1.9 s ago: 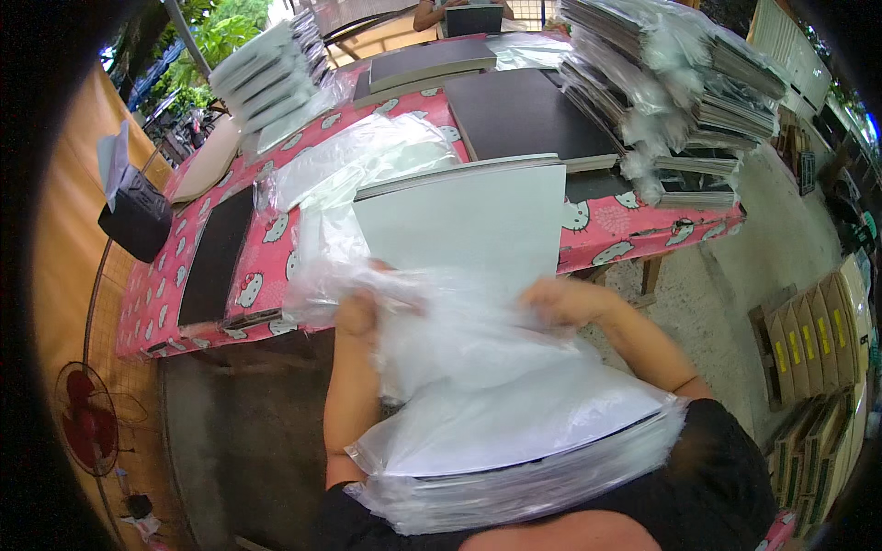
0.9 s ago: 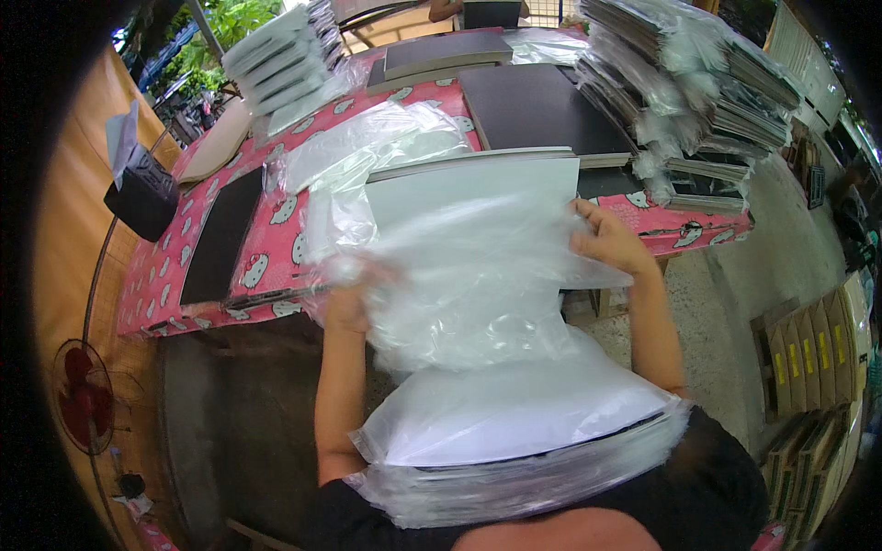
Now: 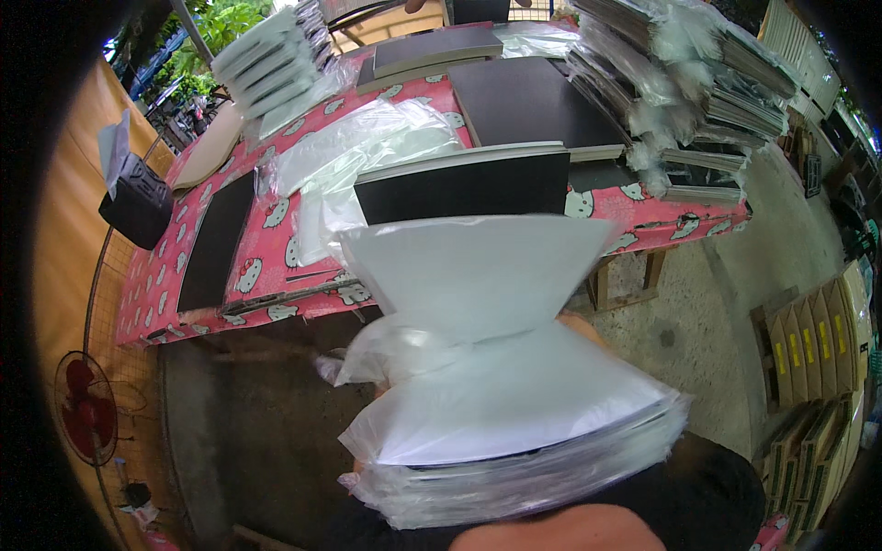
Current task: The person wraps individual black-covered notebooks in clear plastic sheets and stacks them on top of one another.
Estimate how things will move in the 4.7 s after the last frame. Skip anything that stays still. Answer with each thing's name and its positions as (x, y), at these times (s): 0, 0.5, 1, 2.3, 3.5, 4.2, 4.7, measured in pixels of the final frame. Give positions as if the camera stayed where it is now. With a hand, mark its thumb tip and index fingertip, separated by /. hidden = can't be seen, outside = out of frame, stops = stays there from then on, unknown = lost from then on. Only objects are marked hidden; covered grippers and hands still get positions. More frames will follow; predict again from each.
bunch of clear plastic bags: (386, 351) (301, 338) (453, 309) (418, 348) (415, 318) (391, 349) (324, 366)
black and white board: (475, 275) (514, 396) stops
black and white board: (466, 193) (466, 193) (466, 193) (466, 193) (471, 241) (482, 274) (495, 347)
clear plastic bag: (475, 275) (514, 396) stops
clear plastic bag: hidden hidden hidden (452, 315) (458, 231) (482, 273) (495, 347)
left hand: (388, 347)/(395, 347) (196, 314)/(202, 287) (478, 270)/(424, 157) (339, 283)/(365, 265) (344, 247)/(362, 242) (400, 336)/(408, 339) (252, 327)/(268, 322)
right hand: (550, 313)/(548, 307) (569, 272)/(560, 251) (466, 274)/(459, 245) (524, 321)/(524, 325) (550, 217)/(570, 150) (551, 319)/(549, 312) (569, 295)/(566, 291)

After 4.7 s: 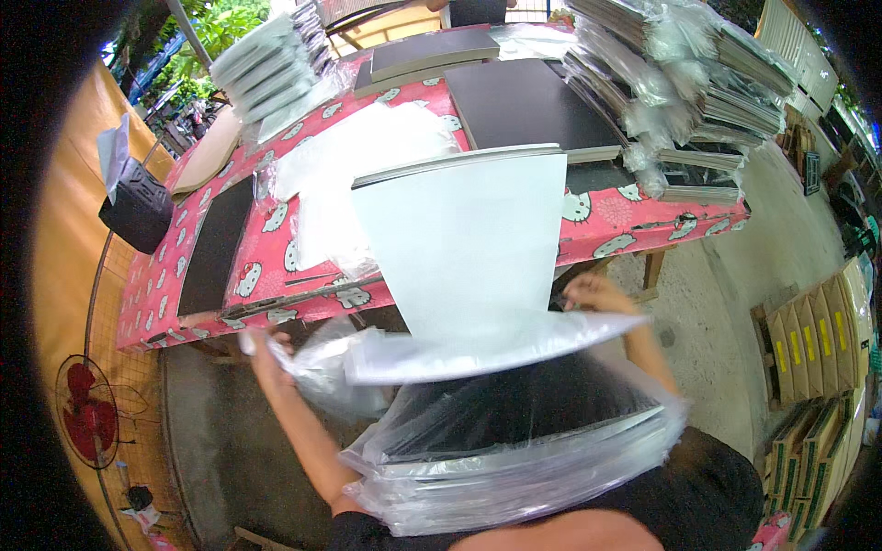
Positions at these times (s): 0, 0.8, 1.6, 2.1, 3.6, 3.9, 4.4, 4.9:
bunch of clear plastic bags: (324, 365) (447, 277) (480, 309) (397, 348) (366, 373) (298, 354) (413, 261) (458, 280)
black and white board: (496, 347) (522, 408) (522, 408) (522, 408) (522, 408) hidden hidden hidden
black and white board: (469, 241) (469, 241) (469, 241) (469, 241) (489, 346) (522, 382) stops
clear plastic bag: (496, 347) (522, 408) (522, 408) (522, 408) (522, 408) hidden hidden hidden
clear plastic bag: hidden hidden (528, 260) (448, 312) (489, 346) (522, 382) stops
left hand: (252, 326)/(268, 321) (429, 237)/(423, 217) (474, 294)/(481, 287) (352, 278)/(380, 267) (360, 341)/(371, 343) (201, 338)/(208, 318) (431, 183)/(415, 176) (454, 235)/(431, 198)
right hand: (571, 295)/(567, 291) (523, 218)/(506, 205) (541, 206)/(533, 198) (530, 332)/(536, 334) (551, 318)/(553, 313) (589, 281)/(590, 273) (499, 186)/(501, 185) (489, 227)/(495, 211)

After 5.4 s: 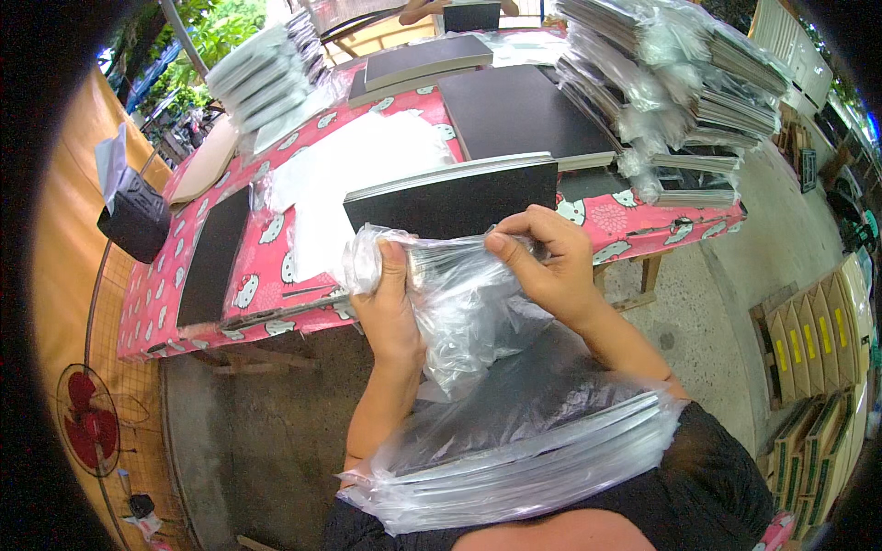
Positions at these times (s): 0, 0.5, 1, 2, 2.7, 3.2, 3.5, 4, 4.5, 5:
bunch of clear plastic bags: (448, 296) (469, 318) (443, 323) (405, 340) (402, 351) (406, 370) (364, 378) (310, 371) (398, 361) (379, 369)
black and white board: (455, 209) (455, 209) (455, 209) (455, 209) (464, 266) (465, 258) (475, 288) (504, 371) (498, 384) (502, 375)
clear plastic bag: hidden hidden (464, 295) (449, 290) (469, 272) (464, 259) (474, 289) (503, 371) (498, 384) (502, 375)
left hand: (390, 238)/(402, 237) (431, 254)/(442, 260) (402, 239)/(420, 273) (370, 291)/(383, 261) (339, 274)/(330, 261) (407, 368)/(410, 368) (300, 366)/(302, 363) (420, 359)/(418, 356) (400, 361)/(404, 367) (367, 358)/(378, 369)
right hand: (498, 239)/(504, 232) (524, 221)/(525, 220) (513, 304)/(510, 302) (548, 291)/(535, 282) (584, 264)/(565, 242) (550, 321)/(549, 320) (557, 306)/(554, 324) (557, 320)/(555, 322) (551, 329)/(548, 324) (557, 319)/(556, 321)

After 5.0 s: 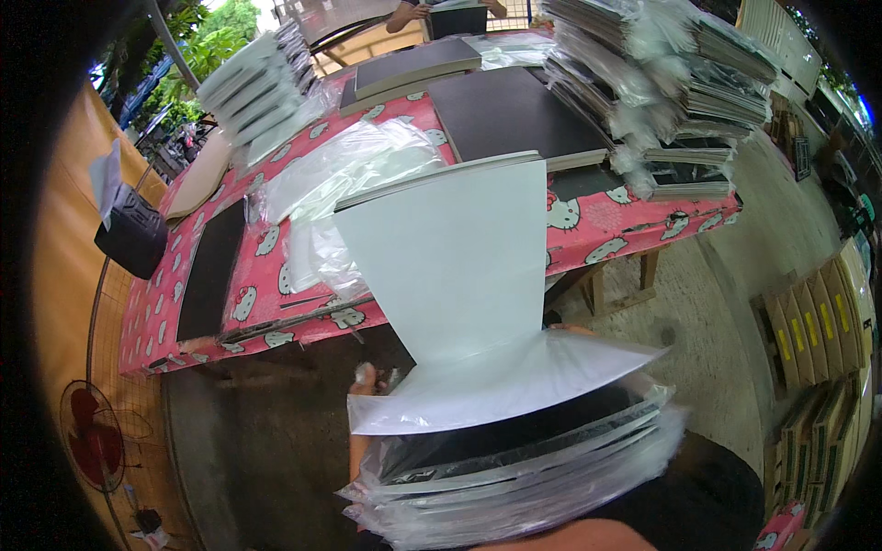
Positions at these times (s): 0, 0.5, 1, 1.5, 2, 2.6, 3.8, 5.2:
bunch of clear plastic bags: (379, 379) (315, 324) (432, 289) (458, 299) (442, 336) (396, 356) (391, 365) (425, 284)
black and white board: (503, 379) (514, 413) (514, 413) (514, 413) (514, 413) (514, 413) (514, 413) hidden
black and white board: (452, 252) (452, 252) (452, 252) (452, 252) (452, 252) (452, 252) (452, 280) (512, 407)
clear plastic bag: (503, 379) (514, 413) (514, 413) (514, 413) (514, 413) (514, 413) (514, 413) hidden
clear plastic bag: hidden hidden hidden hidden (491, 309) (448, 331) (451, 280) (512, 407)
left hand: (366, 368)/(379, 379) (323, 243)/(369, 209) (398, 244)/(386, 230) (407, 258)/(416, 265) (405, 314)/(413, 322) (307, 296)/(335, 283) (335, 299)/(347, 308) (414, 237)/(406, 222)
right hand: (555, 320)/(554, 322) (449, 296)/(428, 204) (494, 253)/(502, 235) (513, 214)/(518, 215) (536, 291)/(535, 305) (534, 306)/(518, 305) (564, 243)/(554, 234) (487, 223)/(488, 216)

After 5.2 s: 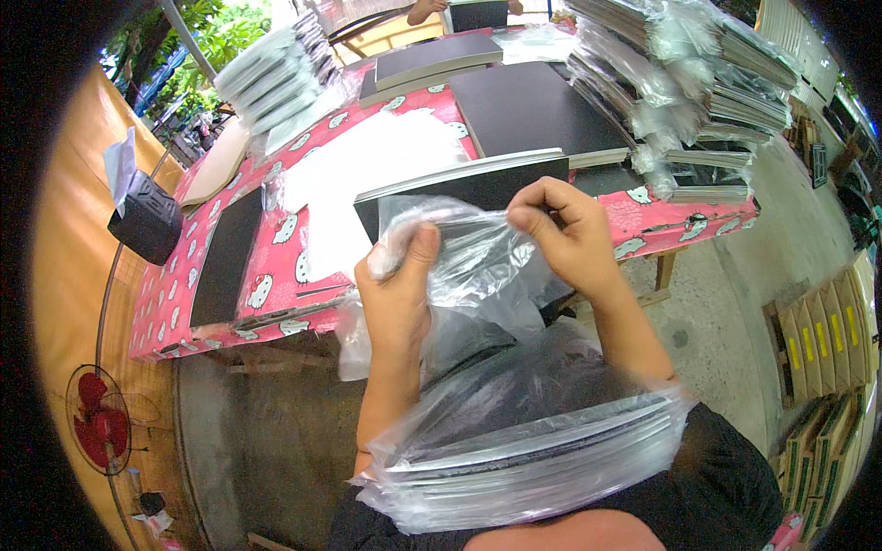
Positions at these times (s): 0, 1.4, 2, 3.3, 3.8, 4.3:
bunch of clear plastic bags: (448, 275) (478, 321) (406, 331) (392, 353) (389, 370) hidden
black and white board: (469, 200) (469, 200) (469, 200) (470, 259) (488, 283) (487, 289)
clear plastic bag: hidden hidden (463, 300) (480, 280) (484, 291) (487, 289)
left hand: (438, 228)/(430, 212) (454, 272)/(463, 275) (374, 291)/(386, 275) (357, 287)/(347, 281) (330, 296)/(327, 285) (422, 357)/(424, 361)
right hand: (512, 217)/(513, 210) (513, 266)/(509, 269) (539, 323)/(525, 317) (593, 248)/(583, 193) (598, 247)/(582, 238) (566, 333)/(562, 325)

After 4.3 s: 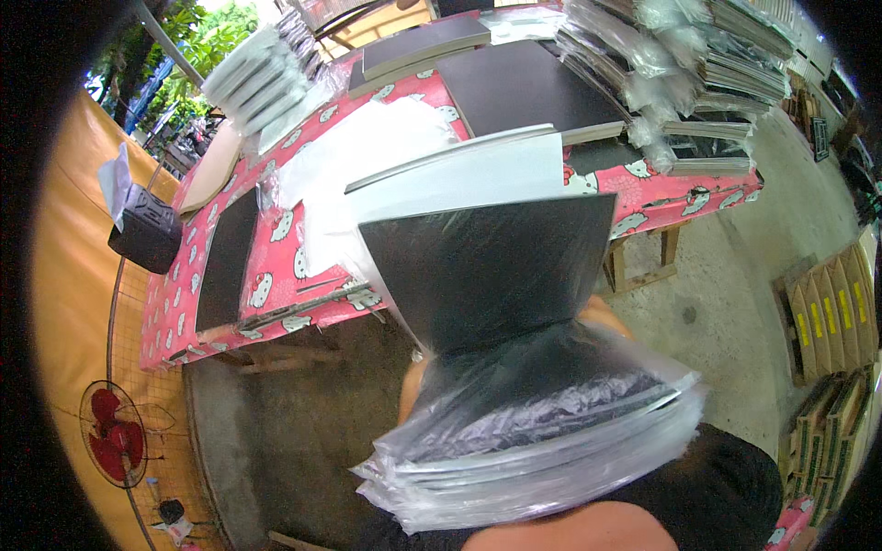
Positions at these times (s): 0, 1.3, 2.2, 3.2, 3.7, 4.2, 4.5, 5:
bunch of clear plastic bags: hidden (444, 297) (456, 293) (429, 308) (378, 359) (402, 341) (411, 330) (407, 344)
black and white board: (489, 273) (527, 401) stops
black and white board: (462, 179) (462, 179) (462, 179) (462, 179) (462, 179) (462, 179) (463, 213) (466, 252)
clear plastic bag: (489, 273) (527, 401) stops
clear plastic bag: hidden hidden hidden (456, 296) (423, 322) (443, 314) (450, 265) (458, 273)
left hand: (427, 345)/(430, 349) (387, 246)/(410, 247) (423, 263)/(409, 268) (406, 286)/(421, 287) (381, 294)/(394, 285) (367, 286)/(390, 266) (367, 263)/(380, 250) (323, 262)/(332, 260)
right hand: (571, 314)/(567, 306) (475, 266)/(480, 235) (494, 239)/(495, 238) (543, 320)/(528, 320) (541, 308)/(530, 305) (560, 301)/(549, 290) (550, 226)/(545, 185) (599, 230)/(580, 224)

